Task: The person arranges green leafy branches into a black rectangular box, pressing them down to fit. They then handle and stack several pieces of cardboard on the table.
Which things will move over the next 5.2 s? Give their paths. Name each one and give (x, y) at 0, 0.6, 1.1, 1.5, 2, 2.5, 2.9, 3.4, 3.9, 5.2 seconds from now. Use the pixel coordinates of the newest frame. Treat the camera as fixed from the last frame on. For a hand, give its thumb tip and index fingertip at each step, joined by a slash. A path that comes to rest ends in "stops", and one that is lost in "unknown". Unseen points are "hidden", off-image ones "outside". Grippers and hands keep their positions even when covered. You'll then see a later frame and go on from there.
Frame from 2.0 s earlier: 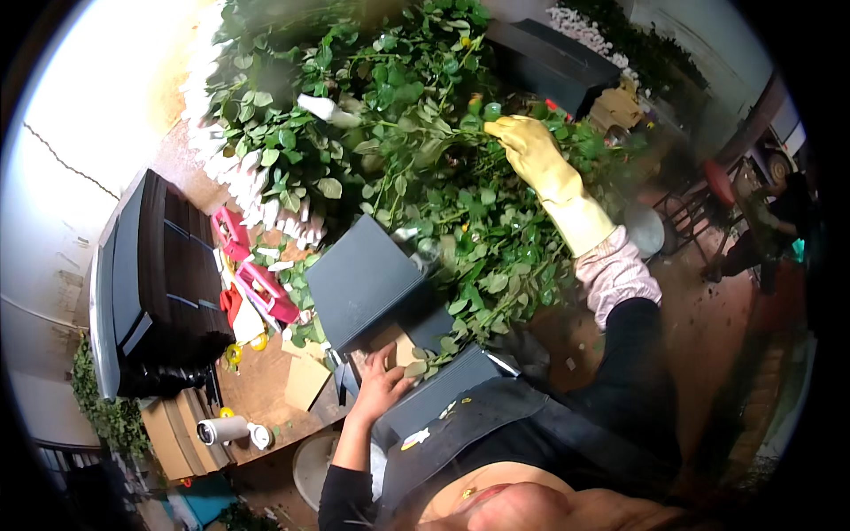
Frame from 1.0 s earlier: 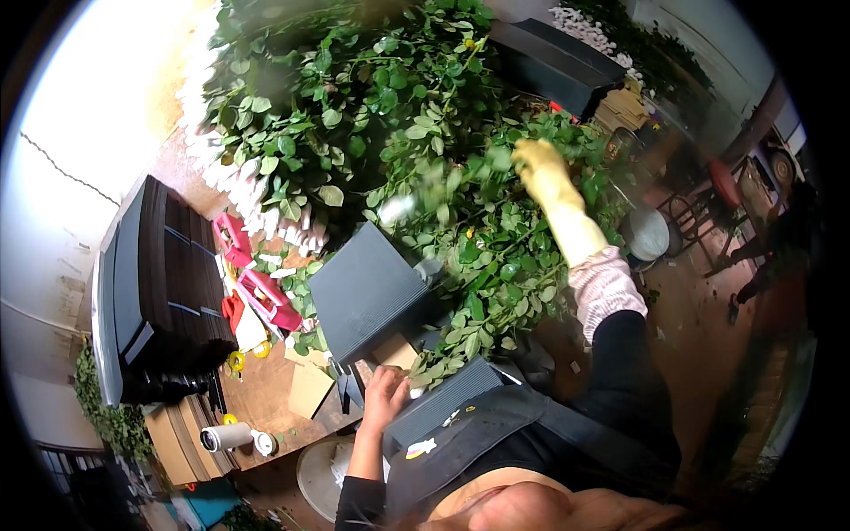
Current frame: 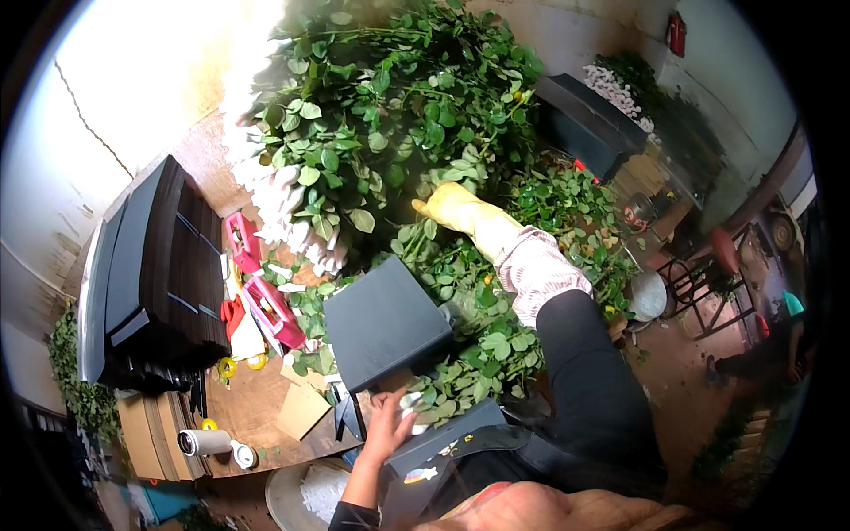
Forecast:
pair of leafy roses: (422, 236) (480, 271) (455, 374) (442, 374) (427, 378) (423, 379) (426, 380) (424, 382) (420, 383) (406, 385)
bunch of white mesh bud sleeves: hidden hidden (423, 392) (423, 392) (415, 395) (405, 410) (405, 410) (406, 413) (407, 422) (296, 506)
left hand: (419, 414)/(408, 388) (418, 399)/(414, 388) (419, 402)/(403, 380) (425, 394)/(408, 382) (409, 380)/(402, 390) (365, 399)/(368, 411) (375, 396)/(383, 402) (393, 404)/(393, 413) (411, 418)/(408, 425) (377, 454)/(346, 441)
right hand: (440, 200)/(439, 192) (551, 247)/(513, 237) (518, 338)/(484, 335) (503, 339)/(483, 325) (433, 369)/(446, 358) (435, 376)/(442, 364) (438, 379)/(445, 367) (438, 389)/(439, 372) (447, 395)/(441, 378) (434, 420)/(438, 414)

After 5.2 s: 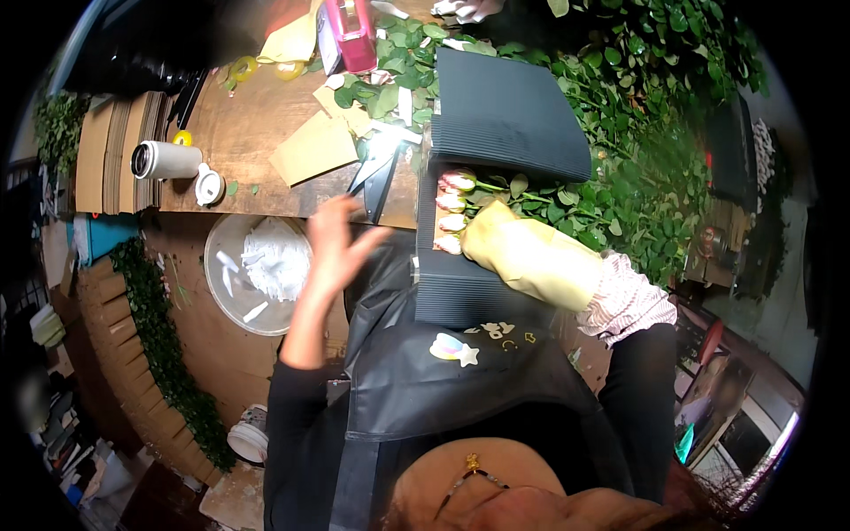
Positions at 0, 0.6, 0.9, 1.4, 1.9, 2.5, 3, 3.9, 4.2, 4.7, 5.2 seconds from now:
black corrugated divider sheet: (507, 115) (507, 115) (507, 115) (507, 115) (507, 115) (507, 115) (556, 117) (489, 221) (455, 267) (458, 272) (504, 283)
small brown cardboard piece: (315, 149) (315, 149) (315, 149) (315, 149) (315, 149) (315, 149) (315, 149) (315, 149) (315, 149) (301, 145) (473, 215)
pair of leafy roses: (494, 190) (494, 190) (494, 190) (484, 190) (485, 190) (472, 194) hidden hidden hidden hidden hidden
left hand: (369, 247)/(339, 213) (449, 249)/(435, 189) (451, 233)/(438, 194) (452, 220)/(439, 199) (448, 201)/(438, 181) (445, 199)/(436, 180) (445, 196)/(439, 177) (483, 244)/(505, 194) (487, 209)/(498, 175) (493, 233)/(504, 189) (448, 230)/(465, 188)
right hand: (471, 246)/(474, 240) (470, 236)/(473, 225) (478, 220)/(484, 209) (481, 207)/(482, 188) (492, 205)/(479, 190) (496, 192)/(482, 168) (599, 197)/(580, 172) (485, 280)/(485, 248) (359, 215)/(352, 189) (367, 145)/(336, 125) (479, 207)/(485, 214)

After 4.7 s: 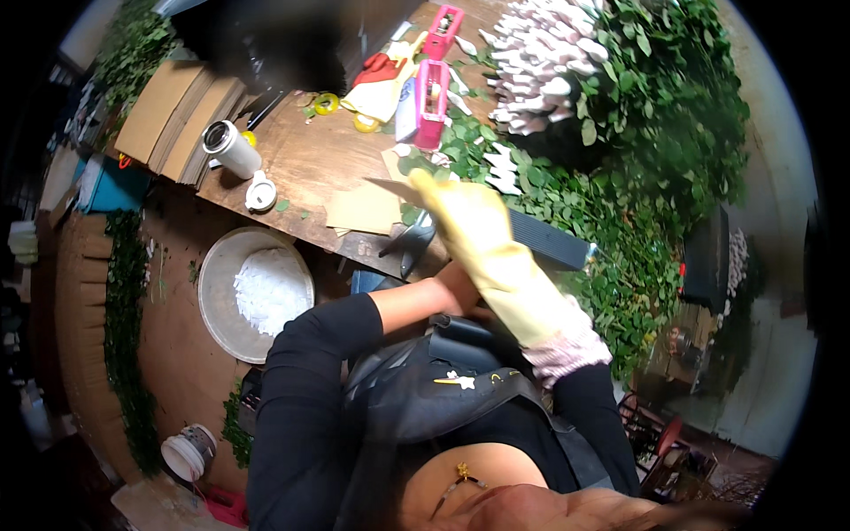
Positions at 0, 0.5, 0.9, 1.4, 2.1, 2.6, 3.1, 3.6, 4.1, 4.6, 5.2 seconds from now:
black corrugated divider sheet: (471, 332) (508, 336) (542, 340) stops
small brown cardboard piece: (396, 190) (499, 288) (506, 288) (528, 283) (554, 282) (578, 291) (615, 291) stops
bunch of leafy roses with white sleeves: hidden hidden hidden (656, 71) (657, 88) (562, 205) (566, 205) (566, 205) hidden hidden hidden
leafy rose with white sleeve: hidden hidden hidden hidden hidden hidden (545, 282) (539, 327) stops
bunch of leafy roses with white sleeves: hidden hidden hidden hidden hidden hidden hidden (560, 198) (587, 149) (540, 211) (545, 181)
left hand: (497, 310)/(514, 276) (463, 299)/(485, 268) (469, 290)/(469, 285) (465, 314)/(482, 289) (462, 316)/(477, 290) (461, 315)/(478, 288) (461, 319)/(481, 262) (460, 318)/(474, 302) (460, 318)/(469, 301) stops
right hand: (439, 210)/(424, 186) (499, 284)/(499, 292) (490, 284)/(498, 302) (671, 103)/(698, 89) (681, 133)/(682, 138) (588, 217)/(586, 215) (613, 307)/(607, 294) (594, 233)/(599, 209) (638, 201)/(630, 180) (562, 271)/(561, 268) (584, 218)/(579, 209)

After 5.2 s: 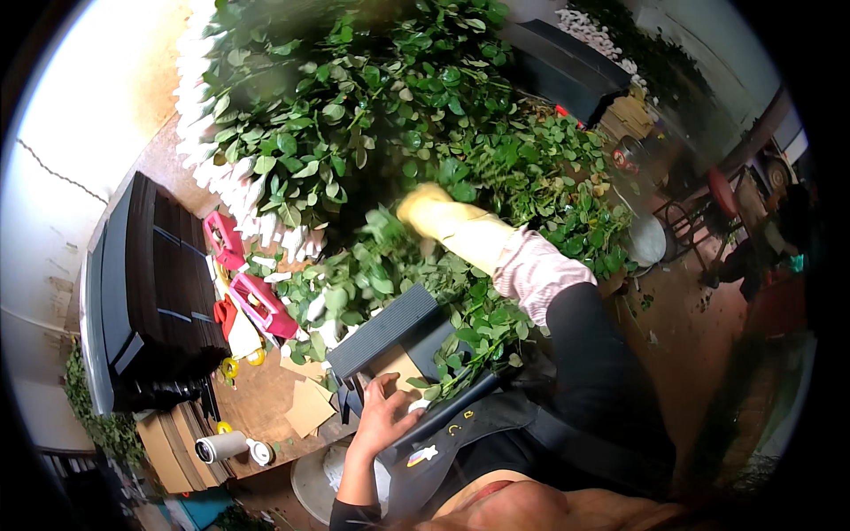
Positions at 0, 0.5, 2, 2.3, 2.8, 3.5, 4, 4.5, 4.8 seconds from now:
bunch of leafy roses with white sleeves: (372, 252) (387, 235) (390, 258) (390, 258) hidden hidden hidden hidden hidden
leafy rose with white sleeve: hidden hidden (466, 330) (465, 348) (473, 351) hidden hidden hidden hidden
leafy rose with white sleeve: hidden hidden hidden (402, 253) (357, 225) (459, 336) (466, 340) (461, 347) (461, 347)
leafy rose with white sleeve: hidden hidden hidden hidden hidden (422, 250) (445, 234) (377, 223) (388, 255)
left hand: (422, 414)/(415, 397) (424, 411)/(419, 394) (425, 409)/(403, 374) (422, 413)/(412, 385) (417, 398)/(419, 383) (417, 395)/(404, 370) (414, 396)/(404, 373) (413, 395)/(406, 379) (410, 389)/(406, 383)
right hand: (432, 223)/(424, 221) (452, 205)/(429, 194) (545, 282)/(539, 284) (471, 253)/(465, 250) (421, 182)/(404, 177) (514, 303)/(510, 296) (524, 223)/(520, 215) (453, 201)/(447, 193) (447, 219)/(435, 214)

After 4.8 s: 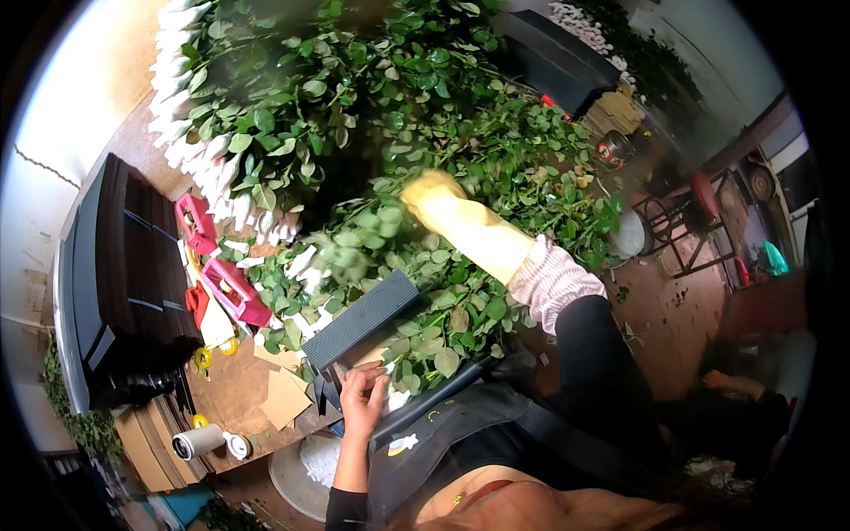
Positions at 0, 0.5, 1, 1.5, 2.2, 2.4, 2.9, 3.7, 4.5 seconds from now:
leafy rose with white sleeve: (365, 239) (417, 316) (436, 328) (430, 330) (430, 330) hidden hidden hidden hidden
leafy rose with white sleeve: hidden hidden (392, 228) (367, 221) (302, 163) (320, 298) (411, 321) (397, 342) (391, 337)
left hand: (387, 378)/(383, 373) (385, 373)/(362, 353) (384, 379)/(372, 352) (379, 358)/(372, 350) (379, 362)/(372, 350) (374, 361)/(367, 352) (375, 362)/(365, 346) (384, 355)/(372, 347) (329, 384)/(333, 390)
right hand: (428, 204)/(415, 199) (488, 245)/(474, 249) (480, 246)/(463, 225) (440, 187)/(429, 183) (354, 119)/(339, 112) (370, 217)/(370, 218) (467, 275)/(457, 270) (400, 339)/(401, 320) (406, 339)/(406, 329)

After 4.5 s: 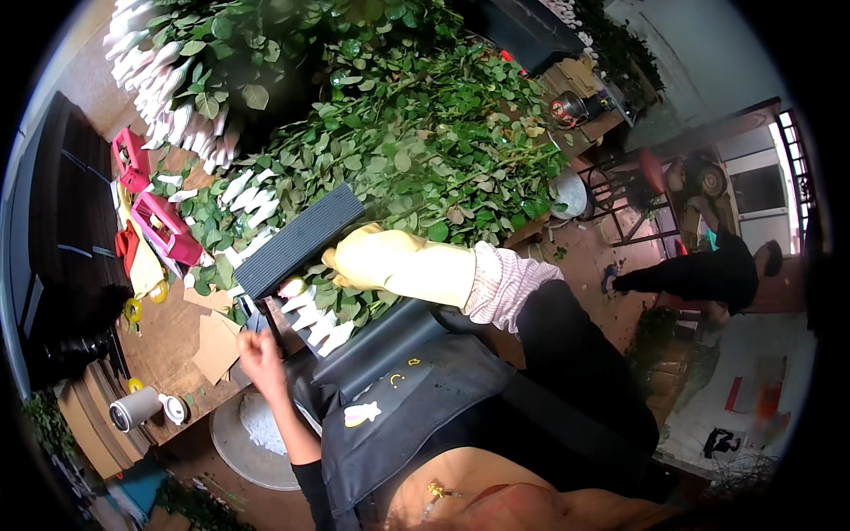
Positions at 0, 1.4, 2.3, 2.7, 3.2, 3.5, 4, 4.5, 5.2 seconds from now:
leafy rose with white sleeve: (325, 269) (310, 277) (310, 277) (310, 277) (310, 277) (310, 277) (310, 277) (304, 286) (333, 265)
bunch of white mesh bud sleeves: (316, 321) (309, 341) (313, 372) (255, 440) hidden hidden hidden hidden hidden
left hand: (261, 331)/(266, 337) (315, 336)/(316, 349) (304, 351)/(309, 360) (310, 351)/(265, 340) (348, 332)/(305, 303) (342, 323)/(309, 301) (329, 310)/(299, 297) (318, 297)/(302, 296) (309, 288)/(291, 287)
right hand: (341, 273)/(340, 264) (358, 291)/(348, 253) (366, 315)/(365, 314) (383, 318)/(386, 314) (348, 316)/(350, 302) (339, 306)/(340, 294) (329, 296)/(333, 284) (321, 287)/(313, 280) (449, 337)/(467, 328)

